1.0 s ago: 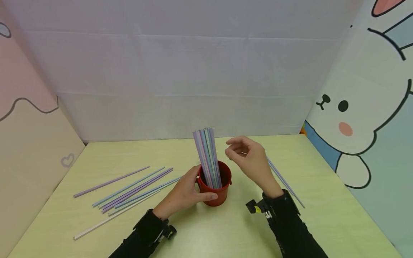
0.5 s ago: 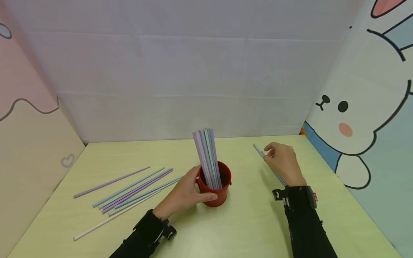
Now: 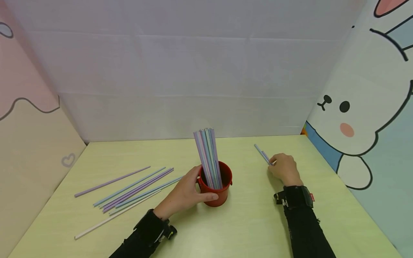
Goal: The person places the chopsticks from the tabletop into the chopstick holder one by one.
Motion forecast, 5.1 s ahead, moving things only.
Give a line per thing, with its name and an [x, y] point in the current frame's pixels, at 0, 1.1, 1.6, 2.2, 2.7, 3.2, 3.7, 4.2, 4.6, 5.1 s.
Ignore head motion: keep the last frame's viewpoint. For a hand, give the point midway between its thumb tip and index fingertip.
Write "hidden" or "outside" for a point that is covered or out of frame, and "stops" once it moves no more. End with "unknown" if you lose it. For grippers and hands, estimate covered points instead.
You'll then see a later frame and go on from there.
blue chopstick: [267, 161] [262, 159] [255, 140] [244, 137] [223, 152] [212, 157] hidden hidden hidden hidden
purple chopstick: [267, 156] [267, 156] [267, 156] [267, 156] [267, 156] [267, 156] [267, 156] [267, 156] [273, 163] [273, 165]
right hand: [270, 164] [262, 158] [257, 142] [240, 143] [224, 157] [218, 163] [227, 153] [263, 152] [273, 164] [274, 166]

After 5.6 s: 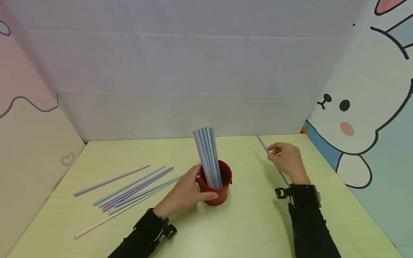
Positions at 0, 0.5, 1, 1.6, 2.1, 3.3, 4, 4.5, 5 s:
purple chopstick: [272, 159] [258, 146] [245, 139] [222, 150] [215, 156] hidden hidden hidden hidden
right hand: [268, 152] [256, 137] [246, 135] [223, 147] [214, 155] [231, 160] [242, 182] [244, 185] [245, 184]

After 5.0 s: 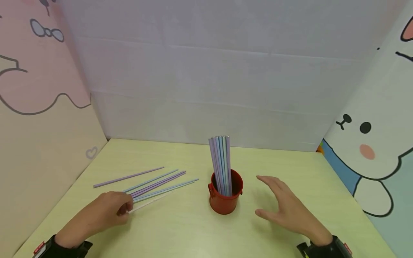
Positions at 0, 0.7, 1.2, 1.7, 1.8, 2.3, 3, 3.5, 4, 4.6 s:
white chopstick: [132, 211] [190, 212] [209, 205] [214, 204] [226, 203] [242, 174] [248, 154] [237, 162] [226, 164] [226, 164]
left hand: [128, 212] [184, 212] [202, 205] [210, 204] [211, 197] [206, 167] [225, 185] [225, 185] [224, 185] [184, 182]
right hand: [256, 194] [222, 206] [213, 205] [221, 206] [225, 205] [245, 181] [244, 162] [235, 168] [234, 169] [232, 173]

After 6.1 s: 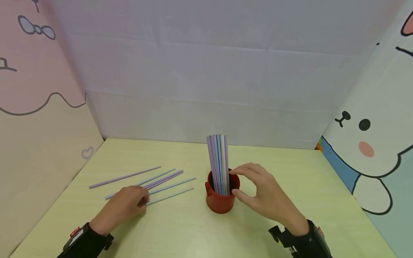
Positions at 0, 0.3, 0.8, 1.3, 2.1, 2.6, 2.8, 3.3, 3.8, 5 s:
pale green chopstick: [158, 201] [160, 208] [180, 221] [208, 215] [226, 199] [246, 149] [245, 149] [237, 158] [231, 162] [230, 161]
left hand: [144, 205] [148, 211] [171, 219] [197, 213] [196, 163] [214, 181] [218, 183] [221, 184] [220, 182] [153, 193]
right hand: [231, 182] [231, 183] [216, 200] [213, 212] [226, 202] [243, 155] [243, 152] [235, 159] [232, 162] [231, 177]

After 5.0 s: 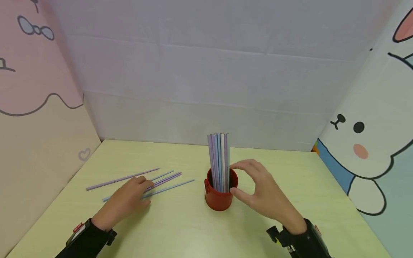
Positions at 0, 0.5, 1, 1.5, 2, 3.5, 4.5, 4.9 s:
blue chopstick: [160, 191] [159, 195] [158, 202] [177, 217] [203, 213] [242, 147] [233, 159] [232, 161]
left hand: [152, 195] [148, 201] [147, 206] [171, 219] [196, 214] [212, 180] [216, 183] [216, 183]
right hand: [230, 178] [231, 181] [230, 182] [216, 199] [210, 215] [240, 156] [233, 163] [234, 162]

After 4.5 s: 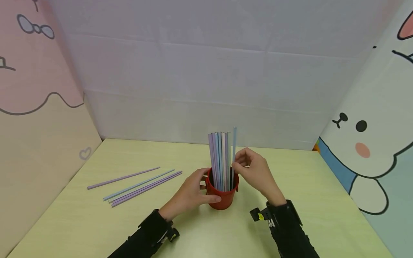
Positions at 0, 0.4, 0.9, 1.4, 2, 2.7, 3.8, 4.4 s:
purple chopstick: [148, 189] [148, 189] [148, 189] [148, 189] [147, 196] [165, 213] [206, 218] [226, 176]
left hand: [216, 182] [217, 182] [180, 182] [138, 199] [133, 204] [153, 215] [196, 213] [199, 170]
right hand: [234, 162] [235, 161] [234, 163] [234, 176] [235, 179] [222, 193] [208, 215] [224, 177]

